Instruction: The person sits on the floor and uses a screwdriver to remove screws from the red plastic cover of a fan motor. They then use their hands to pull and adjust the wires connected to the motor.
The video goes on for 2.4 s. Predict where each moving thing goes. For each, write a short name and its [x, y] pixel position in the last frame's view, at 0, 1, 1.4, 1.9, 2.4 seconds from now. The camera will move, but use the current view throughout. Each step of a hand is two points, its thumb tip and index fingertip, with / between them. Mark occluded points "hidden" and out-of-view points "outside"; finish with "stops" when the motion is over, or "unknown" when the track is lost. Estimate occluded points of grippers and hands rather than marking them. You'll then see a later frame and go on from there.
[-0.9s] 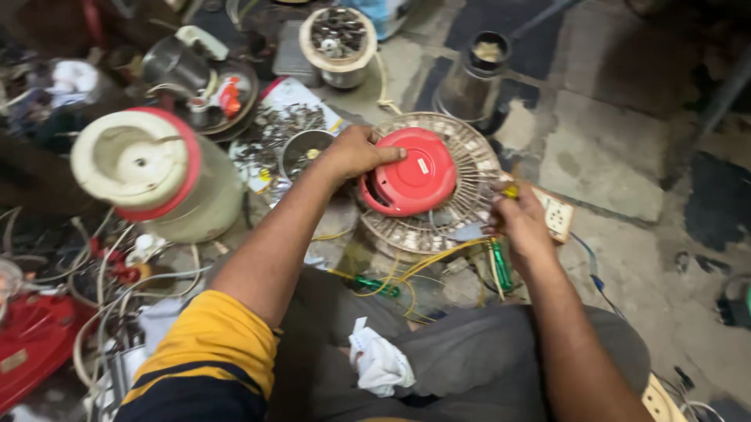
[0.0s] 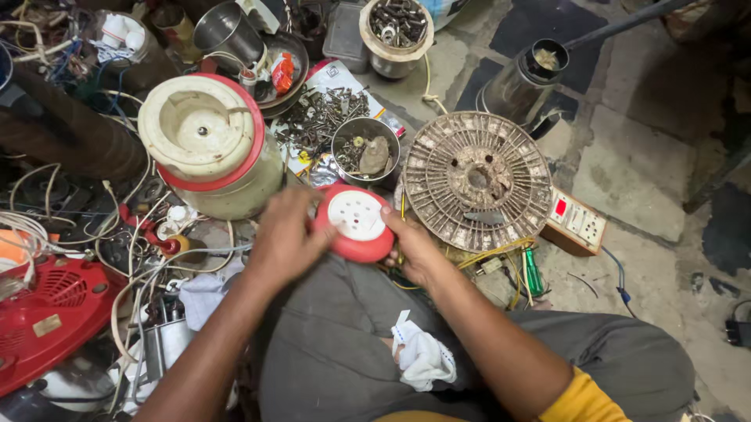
red round extension cord reel: [354, 223] [421, 166] [426, 164] [416, 170] [362, 205]
yellow-handled screwdriver: hidden [461, 225] [463, 227] [474, 209] [413, 240]
left hand: [339, 230]/[319, 196] [364, 118]/[365, 152] [368, 141]/[383, 129] [353, 150]/[374, 143] [320, 150]/[357, 146]
right hand: [385, 209]/[378, 224] [483, 184]/[430, 199] [482, 187]/[439, 206] [439, 212]/[444, 181] [409, 243]/[404, 202]

